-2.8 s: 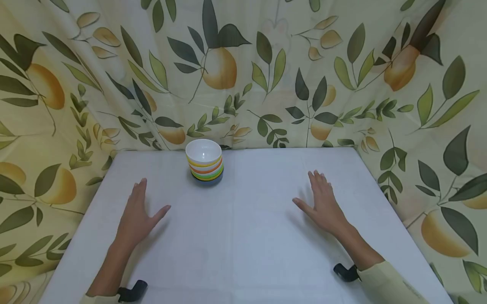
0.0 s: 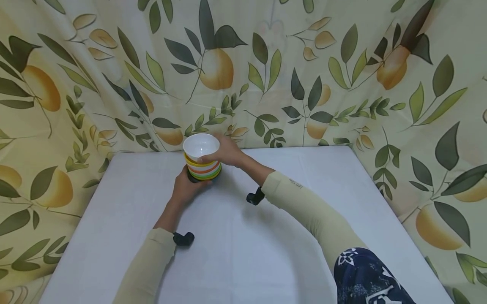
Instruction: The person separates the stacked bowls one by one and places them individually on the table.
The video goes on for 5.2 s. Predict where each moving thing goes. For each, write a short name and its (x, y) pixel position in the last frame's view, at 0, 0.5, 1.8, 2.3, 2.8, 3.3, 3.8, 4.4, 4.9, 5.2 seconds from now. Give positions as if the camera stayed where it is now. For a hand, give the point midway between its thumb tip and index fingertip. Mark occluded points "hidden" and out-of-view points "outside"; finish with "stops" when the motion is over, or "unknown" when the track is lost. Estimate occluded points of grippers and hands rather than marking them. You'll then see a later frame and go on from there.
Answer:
white bowl: (201, 147) (215, 138) (235, 164) (235, 165) stops
yellow bowl: (199, 163) (199, 163) (199, 163) (199, 163) (199, 163) (199, 163) (199, 150) (199, 151) (198, 147) (203, 142)
right hand: (213, 147) (226, 140) (248, 164) (250, 165) (248, 159) (224, 146) (211, 151) (209, 149) (211, 144) (215, 141)

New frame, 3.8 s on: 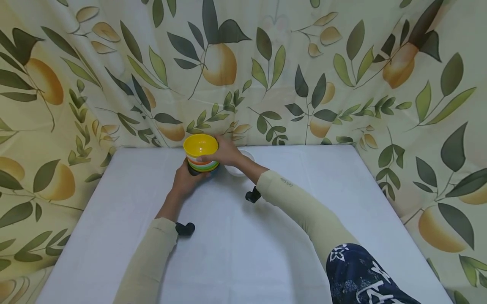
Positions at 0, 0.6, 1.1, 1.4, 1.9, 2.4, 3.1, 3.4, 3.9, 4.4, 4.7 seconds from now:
yellow bowl: (200, 146) (200, 147) (200, 142) (206, 138) (235, 133) (259, 142) (271, 159) (272, 162) stops
right hand: (213, 148) (211, 146) (213, 141) (217, 138) (247, 132) (273, 141) (283, 159) (287, 161) unknown

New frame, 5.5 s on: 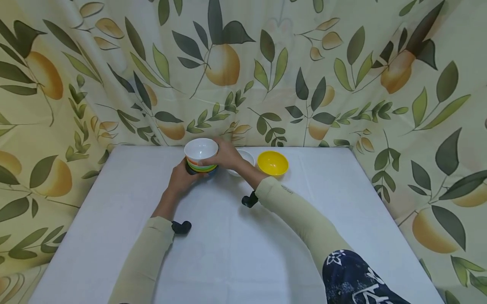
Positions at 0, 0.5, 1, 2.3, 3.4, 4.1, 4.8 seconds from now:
white bowl: (201, 150) (201, 149) (202, 146) (244, 134) (299, 146) (307, 157) (308, 161)
right hand: (211, 152) (212, 150) (213, 146) (257, 135) (309, 147) (317, 157) (318, 161)

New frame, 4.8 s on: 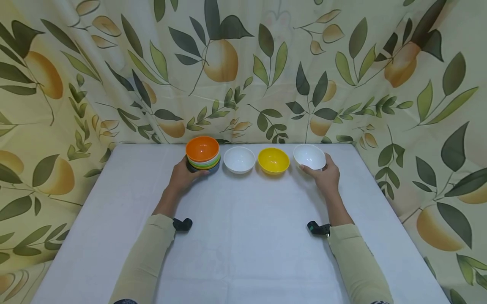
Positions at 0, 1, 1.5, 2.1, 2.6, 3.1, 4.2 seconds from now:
right hand: (319, 158) (316, 164) (316, 165) (318, 165) (317, 165) (322, 160) (215, 145)

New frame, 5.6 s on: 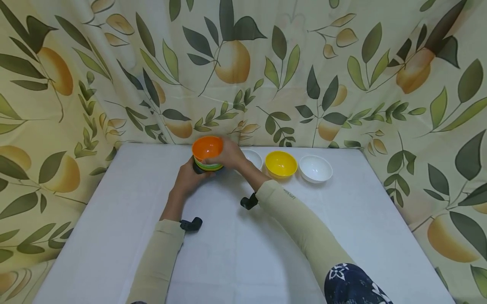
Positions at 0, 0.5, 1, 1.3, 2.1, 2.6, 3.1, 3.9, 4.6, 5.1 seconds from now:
orange bowl: (207, 149) (209, 145) (209, 144) (213, 158) (223, 179) (223, 186) (224, 190) stops
right hand: (218, 150) (219, 145) (219, 145) (225, 156) (232, 180) (233, 185) (236, 188) stops

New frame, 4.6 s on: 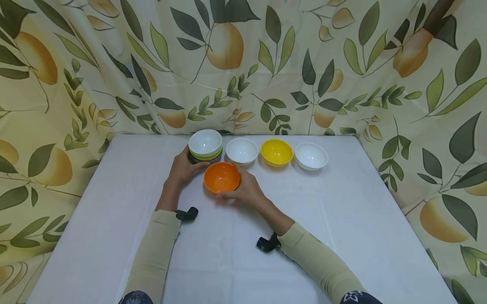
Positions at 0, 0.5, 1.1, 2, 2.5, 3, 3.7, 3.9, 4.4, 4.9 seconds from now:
right hand: (233, 177) (234, 176) (235, 177) (230, 162) (221, 141) (214, 144) (215, 146) (214, 146) (216, 142) (216, 140)

